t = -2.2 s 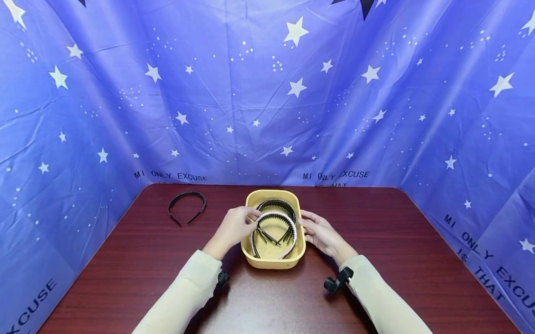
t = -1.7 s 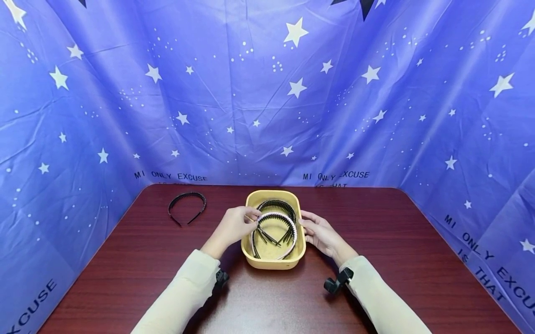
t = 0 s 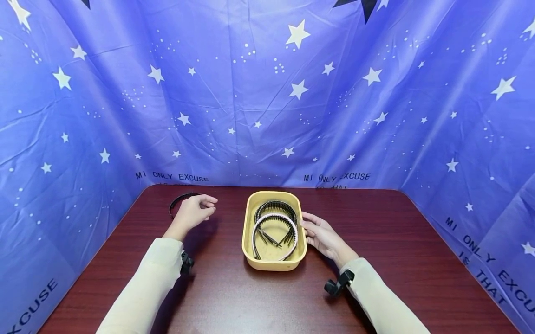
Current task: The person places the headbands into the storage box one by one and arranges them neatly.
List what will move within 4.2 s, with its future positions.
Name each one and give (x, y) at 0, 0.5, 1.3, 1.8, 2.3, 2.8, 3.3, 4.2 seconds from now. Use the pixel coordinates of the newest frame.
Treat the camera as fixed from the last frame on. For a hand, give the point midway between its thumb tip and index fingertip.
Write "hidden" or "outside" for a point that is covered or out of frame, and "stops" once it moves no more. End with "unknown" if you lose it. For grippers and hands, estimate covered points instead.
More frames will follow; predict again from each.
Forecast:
left hand: (217, 207) (199, 203) (175, 202) (171, 202) (173, 204) (173, 205) stops

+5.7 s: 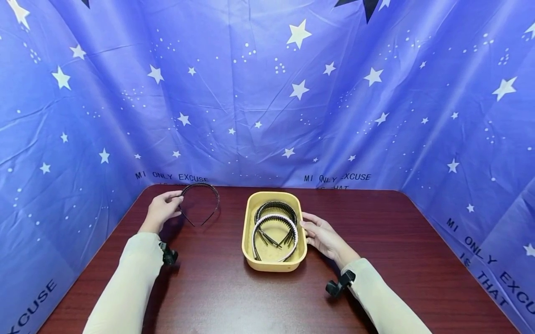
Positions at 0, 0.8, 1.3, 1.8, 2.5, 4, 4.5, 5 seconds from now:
black toothed headband: (200, 203) (209, 200) (220, 198) (235, 200) (252, 206) (271, 226) (274, 231) (276, 235)
left hand: (184, 196) (193, 192) (203, 190) (219, 192) (236, 196) (256, 212) (259, 217) (262, 219)

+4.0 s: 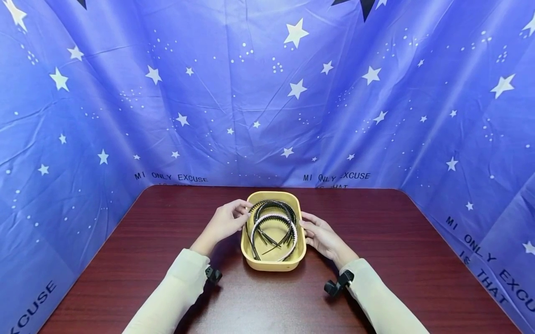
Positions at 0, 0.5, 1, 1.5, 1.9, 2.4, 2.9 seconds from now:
black toothed headband: (270, 225) (273, 231) (274, 234) stops

